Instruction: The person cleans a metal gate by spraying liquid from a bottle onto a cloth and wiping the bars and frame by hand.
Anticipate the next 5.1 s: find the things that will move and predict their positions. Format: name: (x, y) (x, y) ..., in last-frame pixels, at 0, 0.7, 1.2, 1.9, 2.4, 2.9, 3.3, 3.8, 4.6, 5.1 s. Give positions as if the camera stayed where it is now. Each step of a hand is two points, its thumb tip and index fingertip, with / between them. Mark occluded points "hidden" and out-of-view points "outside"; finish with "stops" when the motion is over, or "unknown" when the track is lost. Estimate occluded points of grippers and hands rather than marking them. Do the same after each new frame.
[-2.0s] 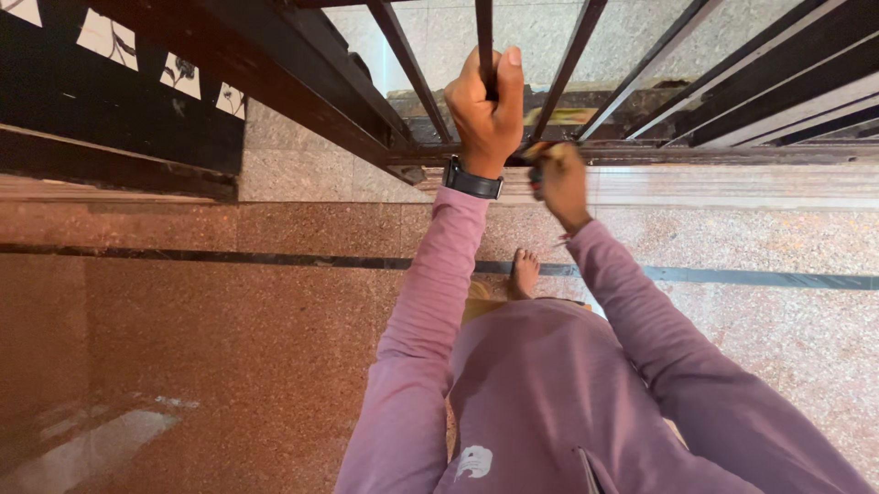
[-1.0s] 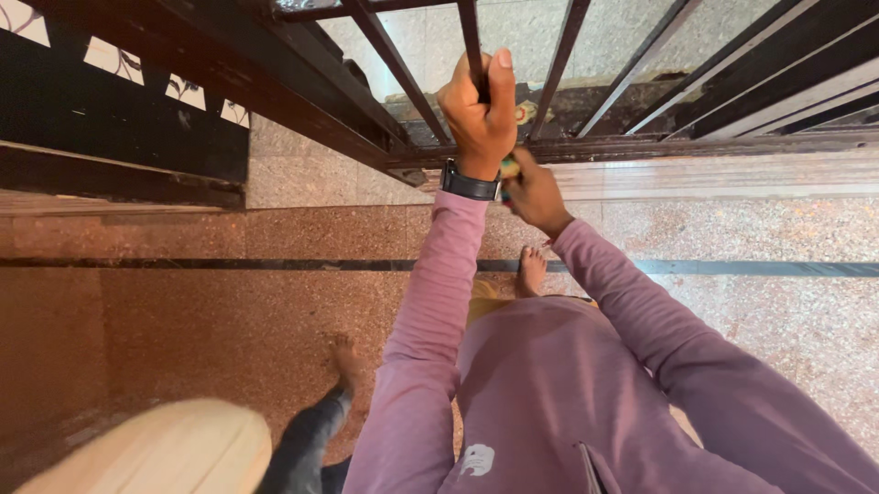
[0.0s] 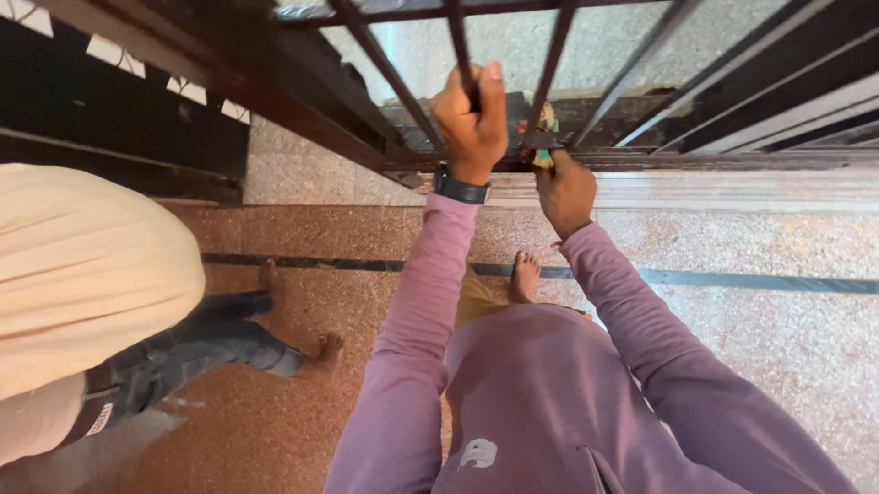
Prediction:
multicolored patterned cloth: (543, 144) (777, 210) outside (805, 123) outside (710, 143) outside (732, 119) (851, 108) outside
left hand: (490, 70)/(492, 96) (738, 194)/(666, 174) outside outside outside outside outside outside outside outside
right hand: (537, 163)/(548, 163) (784, 208)/(780, 204) outside (796, 128)/(816, 114) (872, 120)/outside (721, 153)/(730, 121) outside (724, 144)/(737, 124) (859, 108)/(878, 88) outside

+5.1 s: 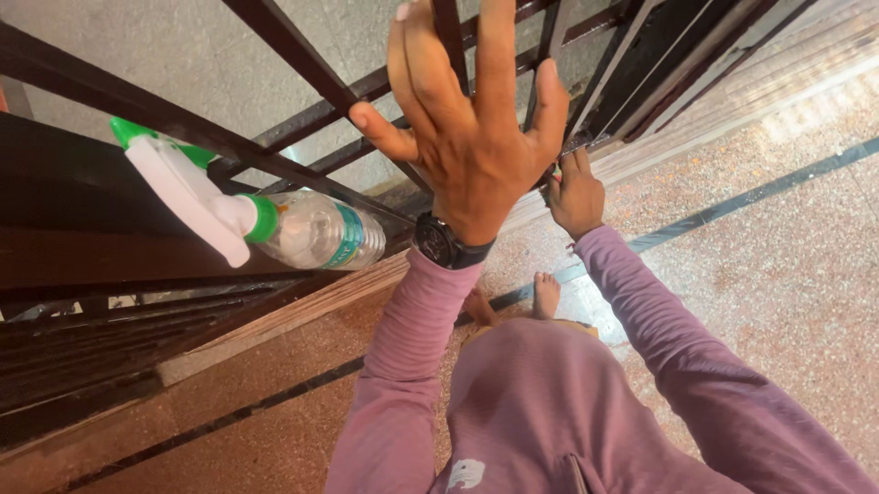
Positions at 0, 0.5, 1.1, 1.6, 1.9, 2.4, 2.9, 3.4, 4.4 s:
multicolored patterned cloth: (554, 176) (573, 160) hidden hidden hidden (583, 159) (567, 152) (574, 154) (575, 160)
clear spray bottle with white and green trigger head: (268, 220) (268, 220) (268, 220) (268, 220) (268, 220) (268, 220) (268, 220) (363, 268) (467, 288)
left hand: (543, 55)/outside (547, 47)/outside (554, 47)/outside (548, 50)/outside (543, 59)/(503, 6) (536, 52)/(501, 7) (358, 198)/(257, 256) (406, 218)/(275, 218) (459, 251)/(454, 248)
right hand: (553, 177)/(560, 158) (529, 186)/(537, 173) (537, 176)/(551, 159) (533, 179)/(542, 173) (531, 161)/(541, 160) (582, 164)/(588, 141) (580, 146)/(569, 140) (585, 146)/(573, 142) (584, 150)/(574, 145)

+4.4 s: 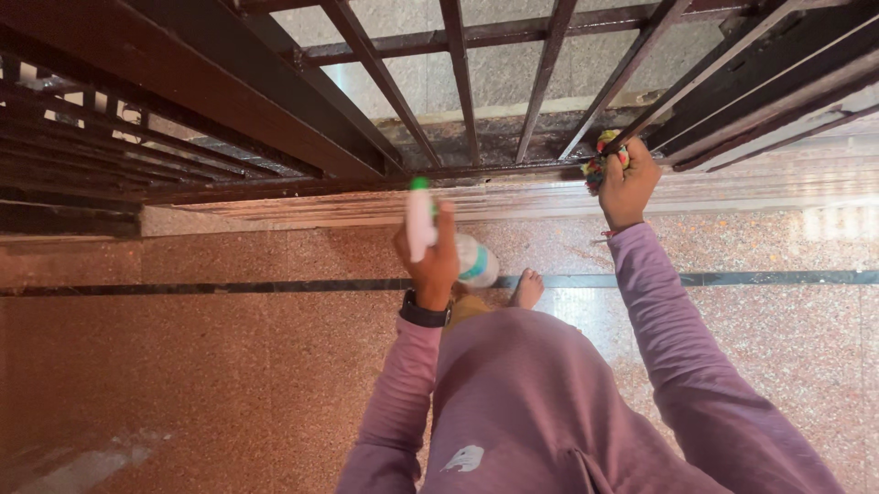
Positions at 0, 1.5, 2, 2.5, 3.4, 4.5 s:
multicolored patterned cloth: (603, 159) (614, 155) (614, 159) (623, 168) (627, 181) (610, 67)
clear spray bottle with white and green trigger head: (448, 247) (548, 243) (408, 234) (509, 231) (434, 233) (434, 211)
left hand: (453, 207)/(449, 202) (571, 222)/(562, 202) (419, 214)/(406, 203) (523, 219)/(510, 208) (439, 219)/(433, 210) (455, 175)/(439, 141)
right hand: (615, 153)/(608, 144) (622, 149)/(616, 143) (624, 156)/(618, 142) (632, 168)/(639, 152) (615, 194)/(621, 171) (576, 93)/(609, 67)

